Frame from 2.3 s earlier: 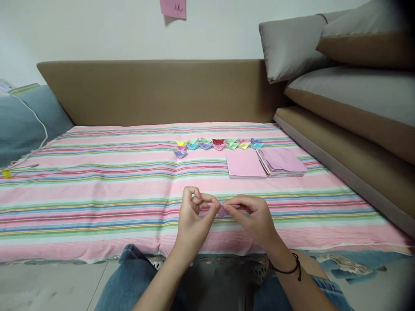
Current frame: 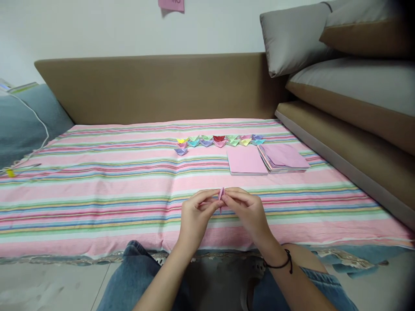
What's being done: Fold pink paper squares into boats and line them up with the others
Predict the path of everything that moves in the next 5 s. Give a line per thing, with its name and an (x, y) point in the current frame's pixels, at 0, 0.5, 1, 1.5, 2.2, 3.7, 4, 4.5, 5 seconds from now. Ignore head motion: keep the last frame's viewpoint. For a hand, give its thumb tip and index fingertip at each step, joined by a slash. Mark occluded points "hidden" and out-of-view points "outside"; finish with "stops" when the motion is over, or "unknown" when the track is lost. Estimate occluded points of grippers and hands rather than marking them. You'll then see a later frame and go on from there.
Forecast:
folded pink origami paper: (221, 196) (225, 199) (224, 198) (223, 196) (222, 204) (217, 202) (216, 208) (217, 217) (218, 203)
left hand: (223, 200)/(222, 192) (223, 203)/(231, 195) (215, 201)/(225, 196) (221, 201)/(223, 191) (221, 198)/(219, 193) (217, 196)/(212, 192) (222, 200)/(220, 204) (222, 201)/(218, 211) (221, 205)/(222, 203)
right hand: (223, 197)/(220, 196) (226, 198)/(223, 195) (229, 199)/(222, 194) (227, 199)/(222, 189) (231, 200)/(218, 200) (221, 202)/(220, 207) (218, 208)/(220, 213) (219, 211)/(221, 217) (218, 205)/(219, 203)

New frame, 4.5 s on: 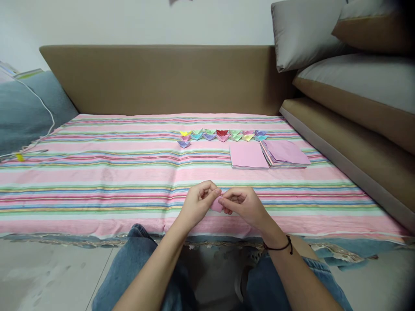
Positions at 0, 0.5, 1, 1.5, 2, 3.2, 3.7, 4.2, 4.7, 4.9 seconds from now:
folded pink origami paper: (217, 204) (219, 193) (220, 203) (222, 204) (223, 204) (221, 203) (221, 204) stops
left hand: (223, 189)/(218, 199) (221, 195)/(222, 192) (222, 204)/(223, 205) (221, 206)/(224, 208) (222, 205)/(223, 206) (220, 205)/(221, 209) (218, 205)/(218, 205) (215, 207)/(220, 206) (214, 213)/(211, 211) (217, 215)/(216, 212)
right hand: (220, 199)/(221, 205) (219, 194)/(220, 193) (223, 203)/(221, 203) (228, 204)/(223, 206) (228, 205)/(222, 204) (225, 205)/(221, 203) (228, 202)/(224, 201) (231, 202)/(224, 201) (234, 207)/(228, 204) (230, 209)/(226, 205)

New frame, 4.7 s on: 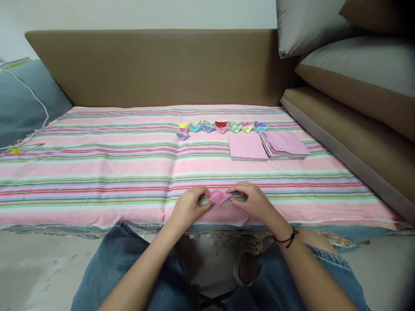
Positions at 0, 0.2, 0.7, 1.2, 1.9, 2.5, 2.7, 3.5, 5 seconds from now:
left hand: (212, 203)/(209, 201) (215, 205)/(214, 202) (215, 200)/(223, 194) (216, 201)/(222, 195) (220, 197)/(224, 189) (217, 195)/(221, 195) (216, 195)/(219, 199) (216, 201)/(219, 199) (218, 190)/(204, 187)
right hand: (232, 197)/(226, 194) (227, 199)/(224, 195) (220, 195)/(216, 190) (221, 194)/(215, 192) (221, 190)/(220, 196) (221, 193)/(220, 196) (224, 195)/(221, 196) (221, 193)/(220, 197) (224, 190)/(237, 179)

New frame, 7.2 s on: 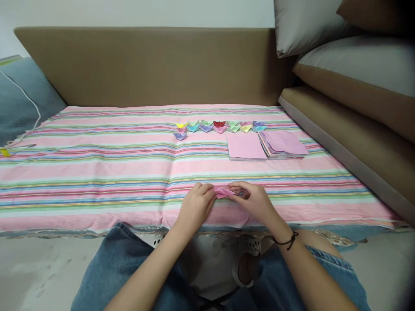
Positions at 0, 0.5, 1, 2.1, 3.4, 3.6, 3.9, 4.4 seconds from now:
left hand: (216, 196)/(219, 197) (220, 200)/(222, 198) (223, 206)/(224, 201) (224, 210)/(225, 202) (223, 199)/(226, 191) (220, 197)/(222, 188) (212, 190)/(215, 185) (225, 199)/(224, 188)
right hand: (229, 194)/(227, 188) (231, 192)/(227, 193) (232, 193)/(228, 194) (228, 193)/(223, 197) stops

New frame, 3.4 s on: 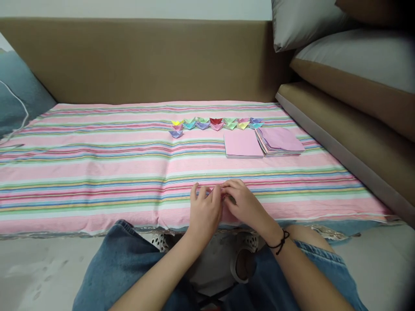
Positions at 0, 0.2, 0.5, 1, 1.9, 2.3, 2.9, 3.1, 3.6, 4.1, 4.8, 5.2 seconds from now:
left hand: (219, 197)/(222, 189) (217, 196)/(219, 186) (208, 188)/(211, 184) (221, 198)/(220, 187) (220, 195)/(223, 195) (220, 195)/(222, 199) (220, 197)/(221, 190) (219, 197)/(220, 187) (215, 191)/(217, 183) (218, 198)/(220, 190) (215, 197)/(220, 197) (212, 199)/(217, 199)
right hand: (228, 196)/(217, 196) (224, 198)/(217, 196) (222, 197)/(218, 198) (224, 196)/(218, 199) (230, 194)/(219, 196) (227, 197)/(221, 187) (223, 196)/(224, 179) (223, 198)/(223, 180) (223, 194)/(222, 179) (225, 190)/(228, 180) (220, 190)/(223, 183) (220, 193)/(224, 181)

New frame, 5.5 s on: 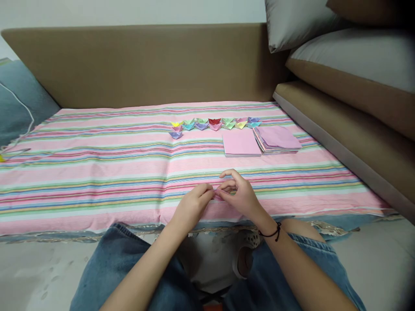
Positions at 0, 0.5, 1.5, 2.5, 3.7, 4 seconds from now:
folded pink origami paper: (216, 191) (212, 189) (213, 180) (213, 188) (210, 185) (215, 187)
left hand: (211, 197)/(216, 199) (216, 195)/(201, 182) (206, 185)/(202, 182) (210, 192)/(215, 186) (211, 192)/(217, 196) (210, 191)/(214, 195)
right hand: (218, 191)/(221, 179) (218, 190)/(221, 177) (224, 180)/(224, 180) (220, 186)/(216, 187) (213, 184)/(214, 192) (217, 190)/(215, 185)

